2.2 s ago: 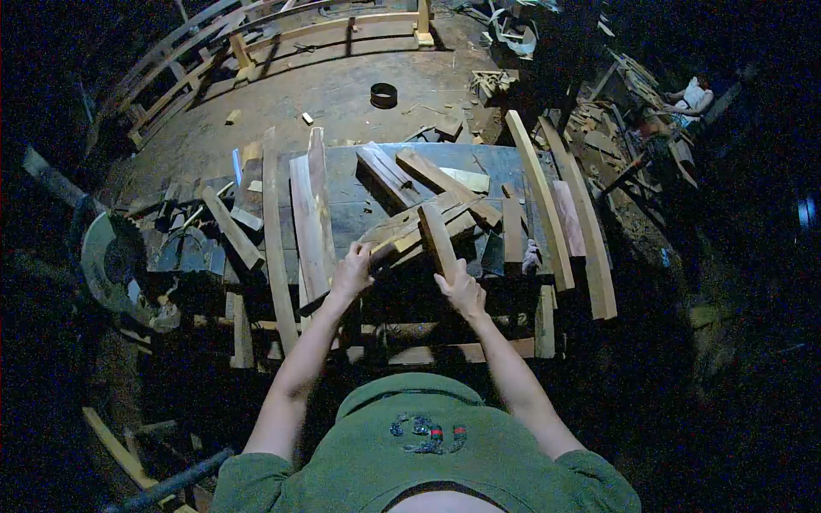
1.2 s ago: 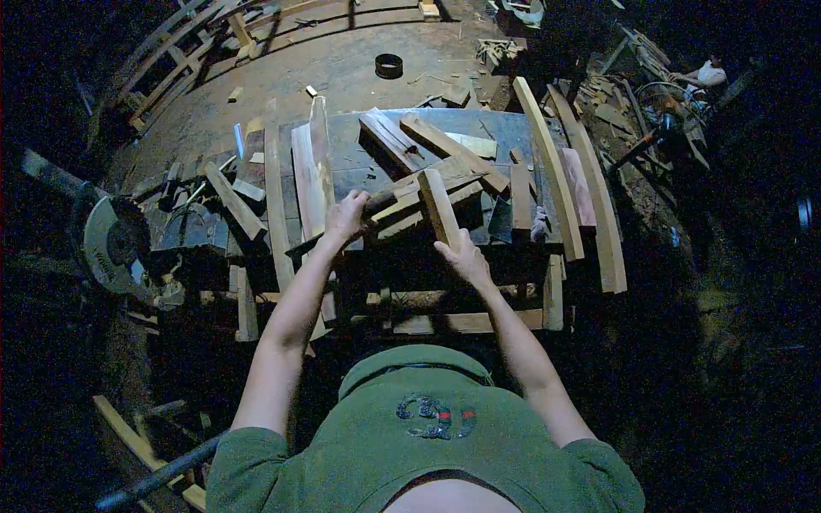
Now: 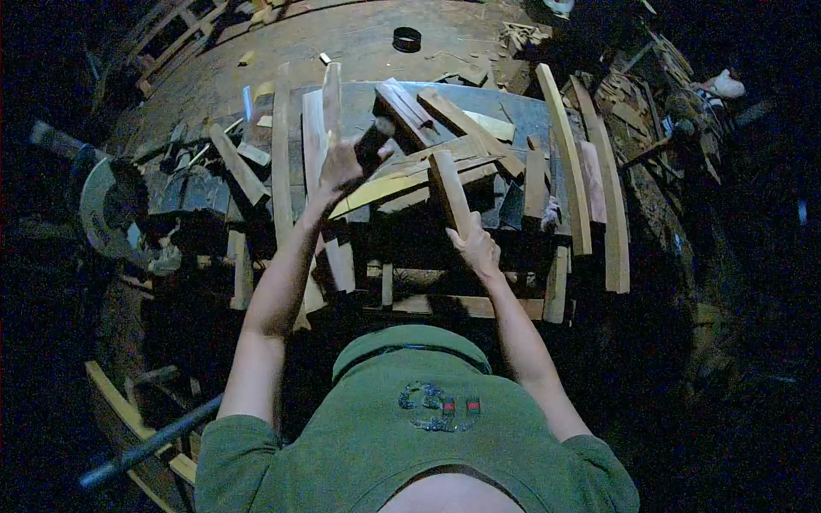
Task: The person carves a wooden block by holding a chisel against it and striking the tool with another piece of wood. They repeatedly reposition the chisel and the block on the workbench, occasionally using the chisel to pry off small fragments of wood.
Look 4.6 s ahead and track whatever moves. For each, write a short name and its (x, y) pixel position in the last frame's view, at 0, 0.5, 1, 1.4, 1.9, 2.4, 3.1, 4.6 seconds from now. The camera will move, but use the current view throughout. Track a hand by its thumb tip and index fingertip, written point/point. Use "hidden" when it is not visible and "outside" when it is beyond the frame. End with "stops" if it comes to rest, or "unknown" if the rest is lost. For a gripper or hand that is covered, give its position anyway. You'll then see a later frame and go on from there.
chisel with dark round handle: (359, 153) (385, 144) (383, 146) (370, 151) (378, 155) (379, 155) (343, 156) (356, 147)
short squared wooden striking stick: (452, 195) (451, 195) (452, 195) (452, 195) (453, 171) (361, 95) (452, 184) (452, 188)
left hand: (389, 149)/(377, 145) (419, 120)/(409, 132) (412, 123)/(403, 130) (394, 127)/(386, 139) (407, 132)/(395, 146) (386, 147)/(395, 138) (348, 130)/(346, 138) (377, 129)/(368, 136)
right hand: (448, 231)/(472, 224) (446, 230)/(470, 223) (447, 231)/(471, 222) (448, 231)/(471, 222) (447, 207)/(465, 205) (391, 177)/(416, 125) (447, 215)/(471, 206) (448, 222)/(470, 217)

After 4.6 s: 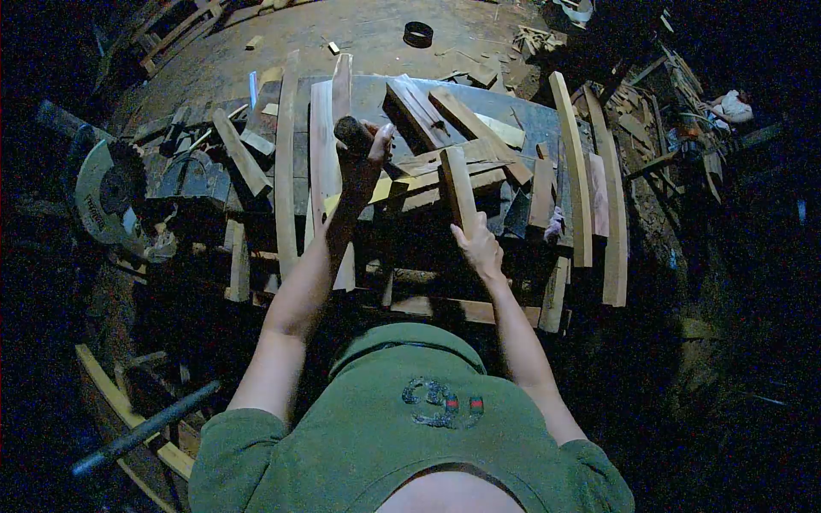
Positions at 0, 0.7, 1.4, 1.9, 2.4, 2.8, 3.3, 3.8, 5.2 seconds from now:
chisel with dark round handle: (368, 146) (371, 148) (387, 152) (385, 174) (378, 152) (335, 154) (357, 138) (367, 143) (398, 151)
short squared wooden striking stick: (460, 192) (460, 192) (482, 90) (373, 138) (438, 112) (466, 187) (465, 185) (465, 186) (457, 79)
left hand: (391, 128)/(382, 136) (392, 126)/(384, 139) (410, 139)/(401, 138) (413, 163)/(407, 146) (396, 138)/(389, 135) (331, 125)/(328, 133) (369, 115)/(359, 119) (386, 121)/(379, 129) (420, 135)/(410, 139)
right hand: (454, 227)/(476, 222) (453, 228)/(476, 224) (454, 183)/(475, 152) (423, 189)/(435, 143) (441, 180)/(462, 142) (457, 220)/(480, 214) (457, 219)/(480, 215) (458, 220)/(479, 215) (459, 164)/(479, 138)

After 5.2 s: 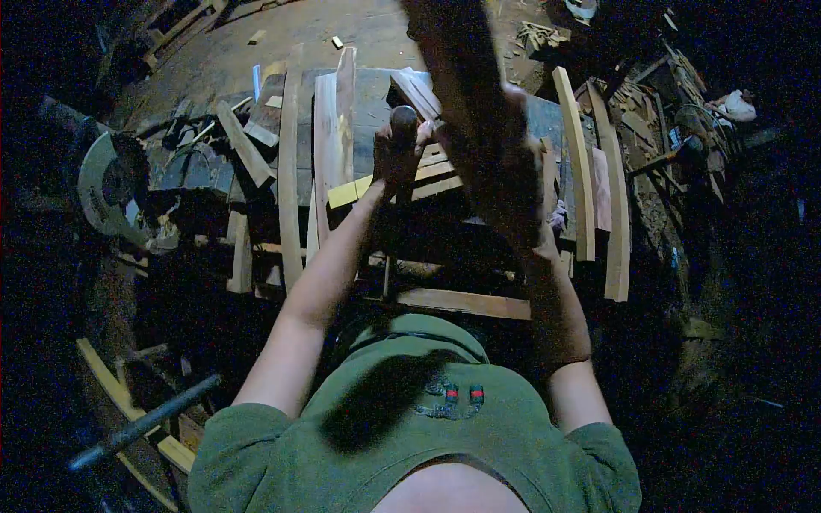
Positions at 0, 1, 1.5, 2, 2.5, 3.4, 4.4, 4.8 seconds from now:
chisel with dark round handle: (403, 141) (382, 137) (340, 137) (363, 135) (371, 136) (392, 148) (338, 147) (355, 136)
short squared wooden striking stick: (462, 71) (455, 111) (466, 176) (467, 177) (467, 176) (393, 76) (465, 182) (465, 183)
left hand: (425, 125)/(415, 130) (406, 122)/(399, 126) (340, 111)/(331, 117) (384, 116)/(373, 119) (396, 118)/(386, 123) (404, 129)/(403, 126) (326, 119)/(321, 126) (373, 130)/(365, 130)
right hand: (464, 154)/(483, 128) (451, 170)/(471, 151) (460, 211)/(483, 203) (460, 212)/(482, 203) (459, 211)/(482, 204) (419, 178)/(446, 131) (460, 219)/(484, 209) (460, 222)/(483, 209)

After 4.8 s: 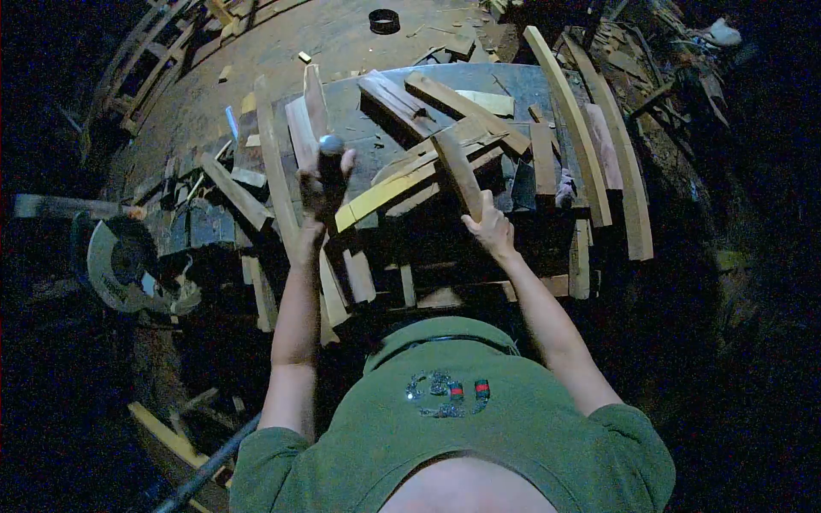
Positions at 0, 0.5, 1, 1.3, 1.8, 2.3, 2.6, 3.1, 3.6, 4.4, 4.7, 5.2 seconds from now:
chisel with dark round handle: (331, 164) (396, 171) (393, 171) (390, 177) (363, 193) (636, 308) (333, 316) (308, 322) (311, 296) (358, 356) (374, 328) (410, 144)
short squared wooden striking stick: (460, 176) (475, 182) (475, 196) (505, 198) (525, 167) stops
tapered yellow wooden piece: (410, 180) (434, 169) (435, 163) (427, 175) (400, 166) (400, 166) (400, 166) (400, 166) (409, 186) (398, 175) (418, 174) (418, 169)
left hand: (347, 154)/(339, 155) (417, 178)/(417, 151) (419, 173)/(410, 150) (413, 174)/(419, 149) (476, 233)/(465, 222) (649, 468)/(656, 487) (336, 289)/(329, 282) (318, 304)/(311, 303) (323, 265)/(317, 263) (380, 317)/(358, 311) (407, 287)/(377, 279) (436, 113)/(425, 122)
right hand: (464, 218)/(484, 199) (462, 214)/(465, 214) (463, 230)/(469, 226) (493, 220)/(499, 225) (606, 373)/(557, 373) unknown

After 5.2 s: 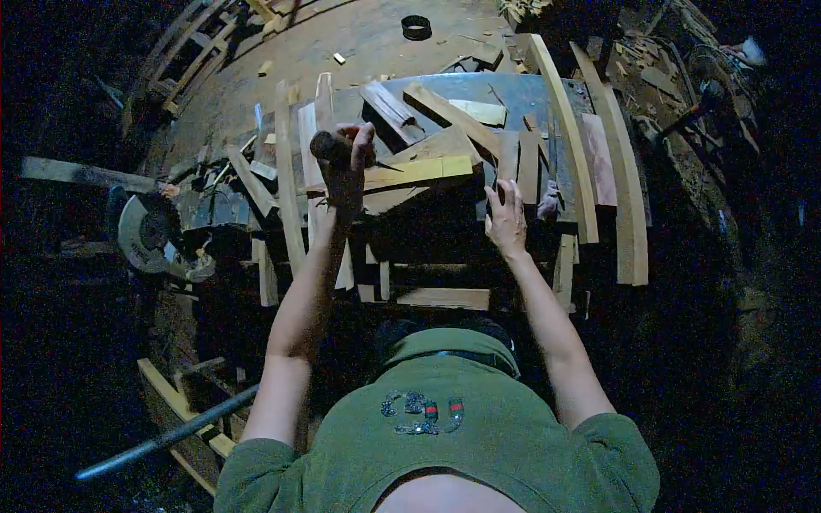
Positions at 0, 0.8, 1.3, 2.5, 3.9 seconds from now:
chisel with dark round handle: (348, 154) (362, 152) (360, 151) (373, 156) (348, 152)
short squared wooden striking stick: (507, 169) (507, 169) (505, 172) (449, 100) (437, 173)
left hand: (369, 127)/(364, 134) (384, 129)/(379, 135) (380, 124)/(379, 137) (396, 141)/(386, 151) (374, 131)/(365, 134)
right hand: (492, 216)/(490, 191) (489, 216)/(485, 188) (493, 201)/(501, 166) (425, 168)/(437, 128) (438, 207)/(453, 166)

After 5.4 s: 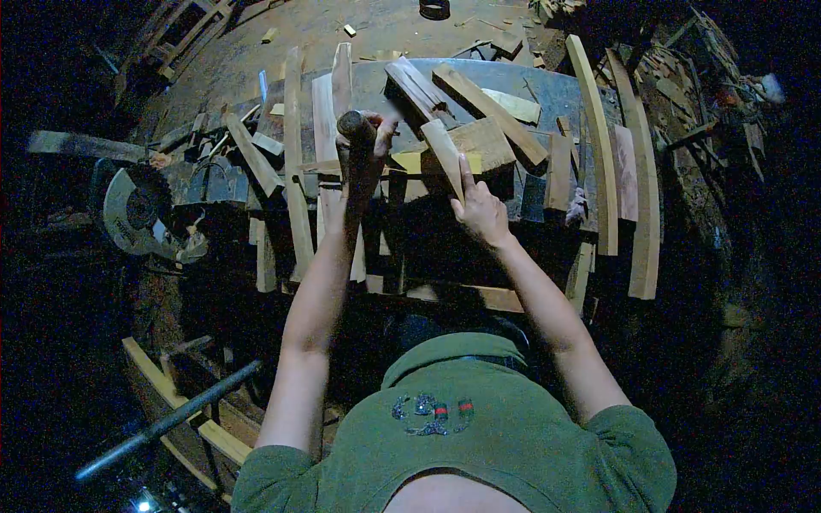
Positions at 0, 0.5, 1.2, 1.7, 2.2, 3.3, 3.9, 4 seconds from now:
chisel with dark round handle: (366, 140) (361, 143) (363, 140) (387, 142) (369, 152) (357, 160) (363, 152) (361, 148)
short squared wooden striking stick: (449, 163) (449, 162) (448, 164) (392, 67) (360, 112) (455, 164) stops
left hand: (394, 116)/(385, 124) (388, 118)/(379, 125) (393, 115)/(383, 122) (408, 115)/(400, 126) (394, 114)/(386, 124) (391, 135)/(381, 149) (377, 124)/(375, 138) (384, 128)/(377, 134)
right hand: (454, 205)/(467, 155) (455, 203)/(468, 154) (455, 203)/(467, 156) (441, 138)/(439, 89) (423, 174)/(423, 139) (458, 203)/(478, 160) stops

